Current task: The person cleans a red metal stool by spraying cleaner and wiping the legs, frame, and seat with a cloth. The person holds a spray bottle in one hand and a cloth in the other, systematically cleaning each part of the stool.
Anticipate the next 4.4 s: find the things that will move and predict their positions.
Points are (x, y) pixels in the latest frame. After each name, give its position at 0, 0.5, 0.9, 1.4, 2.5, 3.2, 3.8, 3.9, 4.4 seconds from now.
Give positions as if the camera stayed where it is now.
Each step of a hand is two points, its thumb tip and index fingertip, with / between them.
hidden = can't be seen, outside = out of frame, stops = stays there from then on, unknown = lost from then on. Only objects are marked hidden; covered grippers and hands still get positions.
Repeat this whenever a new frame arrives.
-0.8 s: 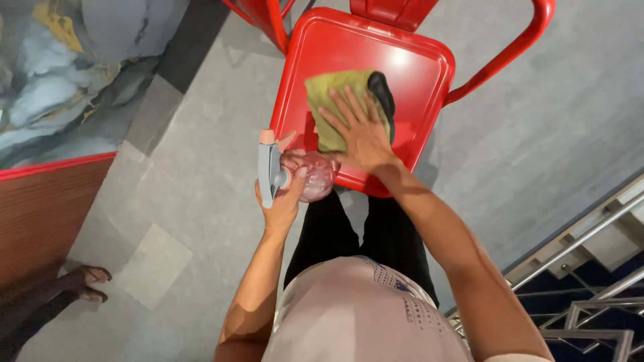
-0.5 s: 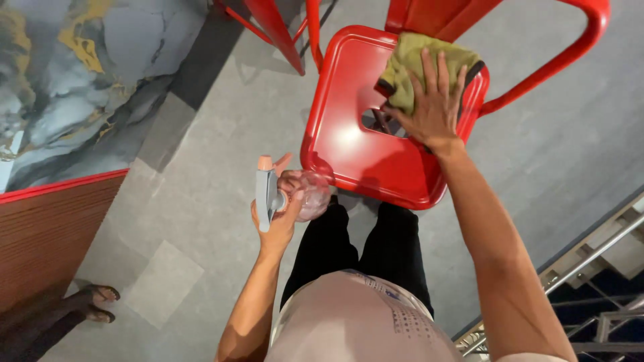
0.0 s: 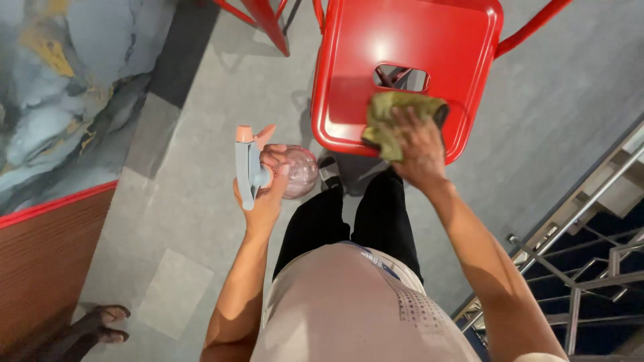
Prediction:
red metal stool with backrest: (401, 76) (401, 76) (401, 76) (401, 76) (401, 76) (376, 94) (341, 100) (326, 105) (278, 133)
pink spray bottle with grey head: (276, 172) (305, 169) (297, 177) (305, 174) (244, 204) (287, 217) (257, 266) (236, 276) (229, 271)
green cloth with black trim: (402, 123) (431, 106) (439, 74) (402, 100) (356, 57) (446, 123) (407, 126) (390, 135) (324, 175)
left hand: (287, 168)/(278, 167) (315, 167)/(306, 169) (306, 174)/(297, 169) (315, 169)/(307, 170) (254, 195)/(246, 192) (297, 207)/(286, 202) (265, 256)/(250, 246) (244, 265)/(230, 255) (240, 264)/(227, 260)
right hand: (390, 153)/(386, 117) (447, 111)/(450, 90) (446, 76)/(456, 53) (422, 96)/(435, 79) (330, 69)/(337, 31) (445, 115)/(457, 96) (407, 115)/(410, 109) (390, 123)/(396, 118) (323, 167)/(340, 165)

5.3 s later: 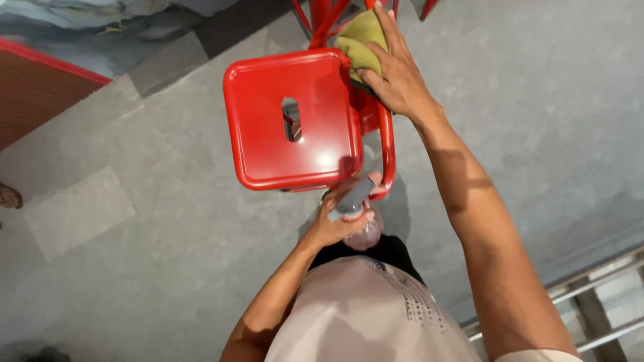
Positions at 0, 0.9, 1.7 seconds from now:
red metal stool with backrest: (294, 120) (291, 100) (300, 45)
pink spray bottle with grey head: (358, 216) (327, 238) (246, 191)
green cloth with black trim: (362, 46) (361, 59) (390, 88)
left hand: (370, 217)/(376, 187) (341, 236)/(339, 216) (258, 196)/(262, 184)
right hand: (362, 76)/(356, 49) (362, 65)/(385, 49) (396, 104)/(389, 81)

